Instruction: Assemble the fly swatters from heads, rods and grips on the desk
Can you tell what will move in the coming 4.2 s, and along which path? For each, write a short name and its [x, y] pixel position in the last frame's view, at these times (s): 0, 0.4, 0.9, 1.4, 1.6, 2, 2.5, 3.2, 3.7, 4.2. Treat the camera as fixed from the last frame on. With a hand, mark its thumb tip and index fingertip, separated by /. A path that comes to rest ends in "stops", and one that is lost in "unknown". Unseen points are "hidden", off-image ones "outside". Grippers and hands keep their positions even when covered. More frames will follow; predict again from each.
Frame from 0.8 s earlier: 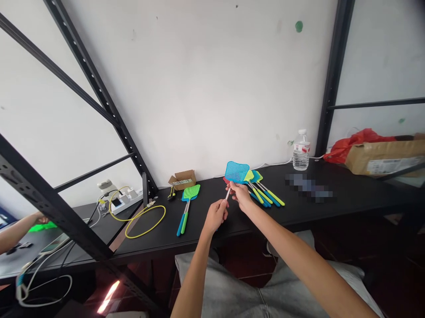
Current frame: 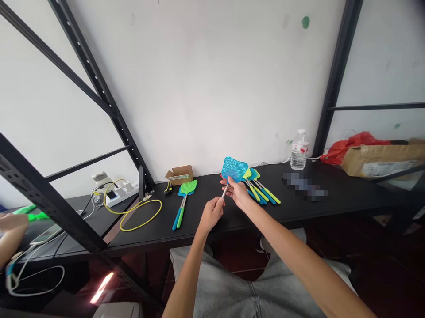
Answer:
blue telescopic fly swatter: [228, 185] [226, 185] [228, 185] [231, 185] [232, 186] [228, 187] [227, 191] [224, 191] [224, 193] [229, 188]
left hand: [223, 199]/[224, 207] [222, 198]/[223, 206] [224, 198]/[224, 207] [221, 201]/[222, 212] [220, 204]/[218, 213] [212, 206]/[212, 207] [224, 199]/[223, 198] [216, 201]/[217, 208] [207, 211]/[206, 218] [217, 204]/[216, 208]
right hand: [228, 176]/[224, 179] [225, 179]/[223, 180] [227, 182]/[229, 181] [237, 172]/[240, 173] [242, 170]/[246, 172] [242, 170]/[243, 172] [221, 189]/[219, 195] [224, 181]/[223, 190] [237, 171]/[237, 179] [229, 180]/[227, 186]

